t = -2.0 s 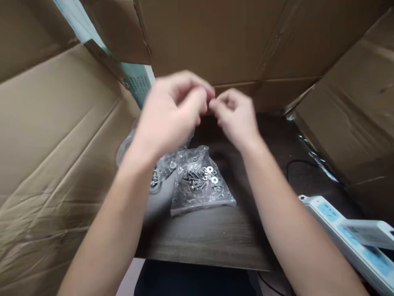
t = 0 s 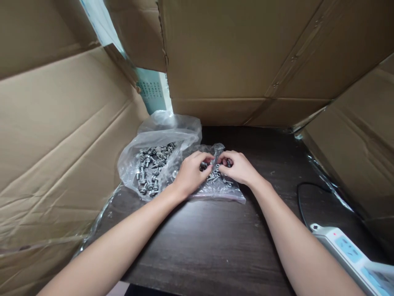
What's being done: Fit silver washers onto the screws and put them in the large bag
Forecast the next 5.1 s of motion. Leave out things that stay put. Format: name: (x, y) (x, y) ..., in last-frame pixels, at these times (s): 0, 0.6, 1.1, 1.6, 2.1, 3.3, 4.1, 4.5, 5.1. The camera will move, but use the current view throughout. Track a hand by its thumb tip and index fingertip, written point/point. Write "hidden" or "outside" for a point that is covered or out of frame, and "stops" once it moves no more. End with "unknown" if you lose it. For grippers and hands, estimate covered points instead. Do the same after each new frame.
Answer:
left hand: (210, 165)/(214, 160) (208, 161)/(210, 144) (209, 159)/(213, 150) (211, 160)/(213, 156) (211, 159)/(213, 153) (211, 161)/(212, 156) stops
right hand: (220, 168)/(218, 166) (207, 156)/(208, 159) (209, 154)/(209, 150) (212, 158)/(212, 154) (212, 153)/(212, 156) (213, 154)/(212, 158) (217, 155)/(217, 160) stops

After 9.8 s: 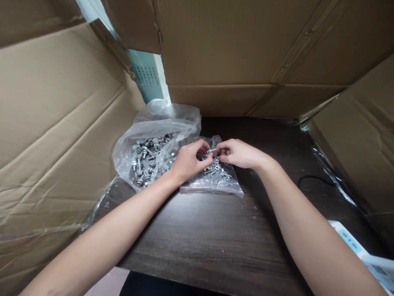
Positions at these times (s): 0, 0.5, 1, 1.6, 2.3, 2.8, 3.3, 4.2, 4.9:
right hand: (222, 159)/(216, 160) (222, 159)/(218, 158) (212, 151)/(211, 146) (214, 152)/(212, 146) (214, 150)/(213, 146) (214, 152)/(213, 146) (214, 151)/(213, 145) (215, 152)/(214, 145) (214, 156)/(210, 149)

